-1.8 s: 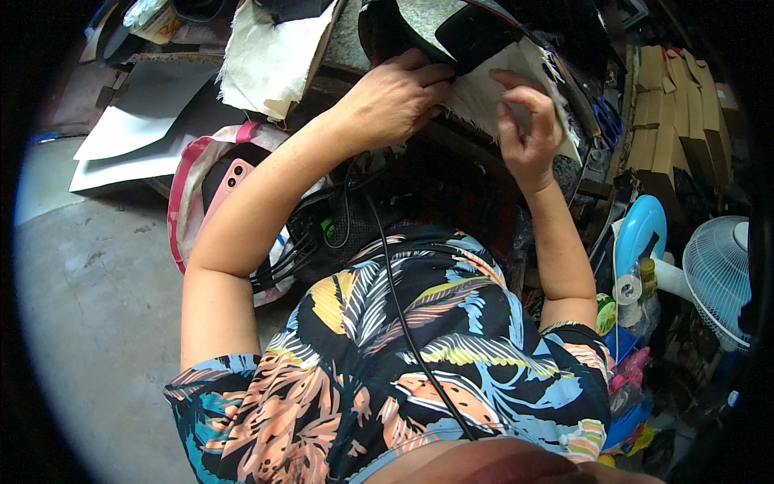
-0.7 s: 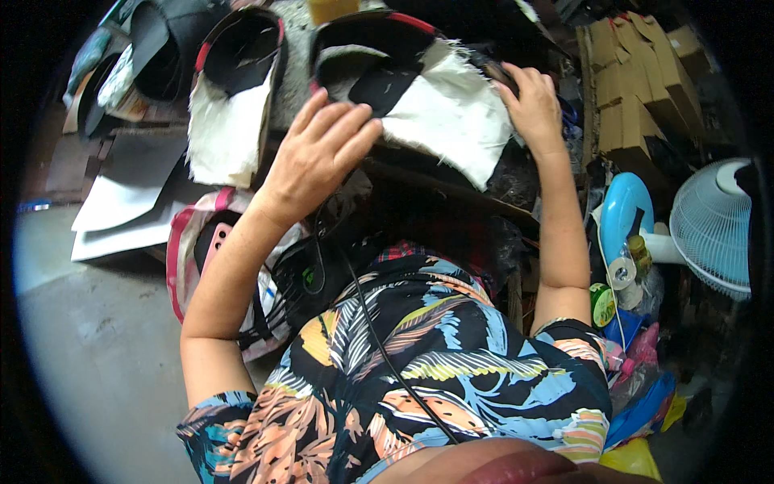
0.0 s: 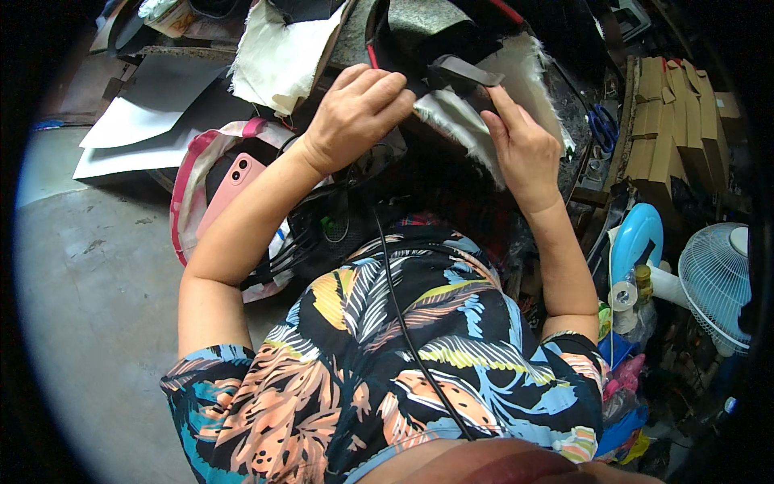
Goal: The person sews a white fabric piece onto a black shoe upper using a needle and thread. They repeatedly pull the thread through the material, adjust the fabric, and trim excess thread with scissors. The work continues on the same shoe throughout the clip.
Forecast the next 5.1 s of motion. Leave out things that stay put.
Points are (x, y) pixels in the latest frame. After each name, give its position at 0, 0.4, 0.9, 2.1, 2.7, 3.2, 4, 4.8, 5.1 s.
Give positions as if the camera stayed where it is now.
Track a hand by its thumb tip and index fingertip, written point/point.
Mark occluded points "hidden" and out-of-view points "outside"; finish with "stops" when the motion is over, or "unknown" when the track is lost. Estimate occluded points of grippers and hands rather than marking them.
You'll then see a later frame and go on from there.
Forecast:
black shoe upper with red trim and white fabric: (460, 67) (467, 60) (469, 53) (452, 80) (450, 94) stops
hammer with wooden handle: (472, 85) (514, 67) (478, 90) hidden (602, 144) stops
left hand: (393, 112)/(406, 96) (410, 99)/(425, 86) (399, 86)/(405, 73) (450, 37)/(456, 37) (448, 126)/(478, 95) (484, 56)/(482, 43) (494, 49)/(487, 40) (497, 54)/(490, 49) (497, 53)/(490, 48)
right hand: (490, 108)/(496, 79) (508, 105)/(514, 80) (483, 112)/(486, 83) (533, 77)/(565, 43) (488, 74)/(516, 32) (491, 64)/(498, 31) (496, 66)/(494, 47) (507, 74)/(514, 71) (516, 73)/(520, 71)

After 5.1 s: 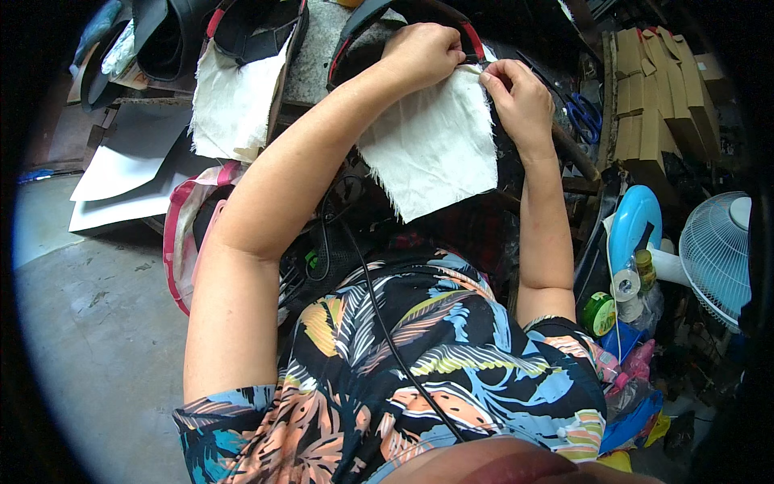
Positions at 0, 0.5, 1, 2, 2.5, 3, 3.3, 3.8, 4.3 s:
black shoe upper with red trim and white fabric: (421, 106) (421, 108) (414, 107) (411, 112) (411, 109) (415, 111) (403, 106) (405, 109) (408, 111)
left hand: (460, 57)/(453, 53) (459, 55)/(454, 50) (439, 62)/(441, 53) (441, 63)/(441, 60) (440, 70)/(440, 61) (441, 73)/(442, 66) (423, 66)/(422, 53) (431, 70)/(424, 54) (421, 74)/(431, 53)
right hand: (482, 76)/(486, 73) (469, 66)/(492, 61) (489, 72)/(487, 53) (458, 96)/(456, 75) (458, 98)/(459, 79) (496, 76)/(501, 57) (452, 70)/(465, 29) (442, 69)/(457, 35) (452, 73)/(451, 51)

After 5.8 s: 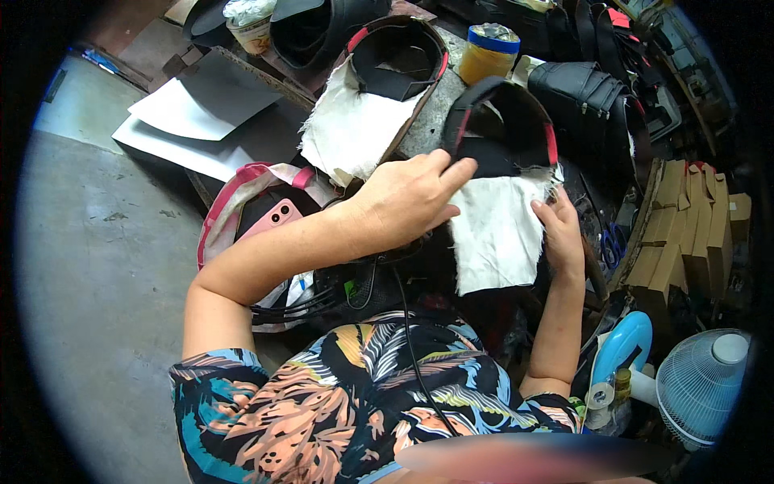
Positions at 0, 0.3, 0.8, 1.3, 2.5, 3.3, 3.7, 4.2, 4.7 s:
black shoe upper with red trim and white fabric: (499, 184) (514, 186) (553, 169) (585, 70) (544, 121) stops
black shoe upper with red trim and white fabric: (375, 99) (375, 99) (375, 99) (375, 99) (417, 123) (442, 166) (445, 169) (446, 162) (454, 163)
left hand: (452, 212)/(465, 165) (426, 170)/(422, 150) (359, 79)/(358, 49) (498, 52)/(501, 18) (367, 124)/(356, 71) (472, 140)/(483, 104) (476, 147)/(490, 116) (483, 122)/(479, 113) (486, 130)/(482, 123)
right hand: (535, 197)/(533, 175) (553, 206)/(546, 181) (599, 208)/(601, 171) (621, 90)/(620, 80) (468, 144)/(481, 89) (500, 187)/(493, 174) (500, 190)/(494, 180) (499, 188)/(496, 178) (503, 161)/(505, 151)

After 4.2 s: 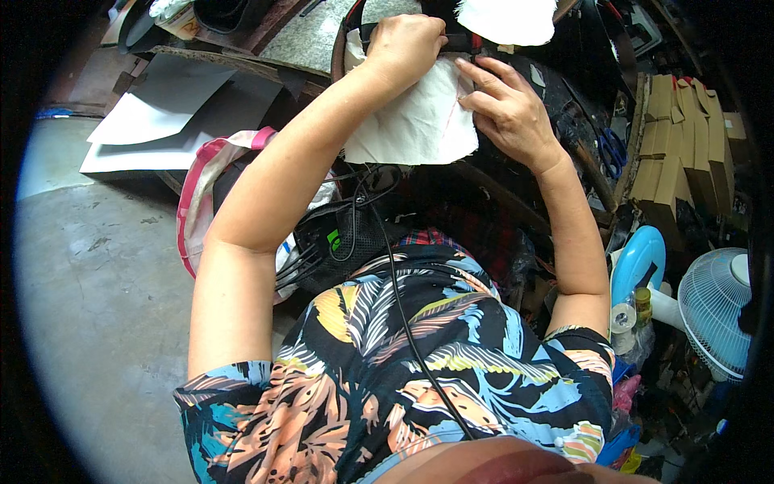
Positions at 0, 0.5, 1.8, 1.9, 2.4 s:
right hand: (477, 107)/(471, 97) (475, 77)/(475, 66) (460, 88)/(478, 97) (460, 87)/(479, 96) (473, 53)/(486, 64)

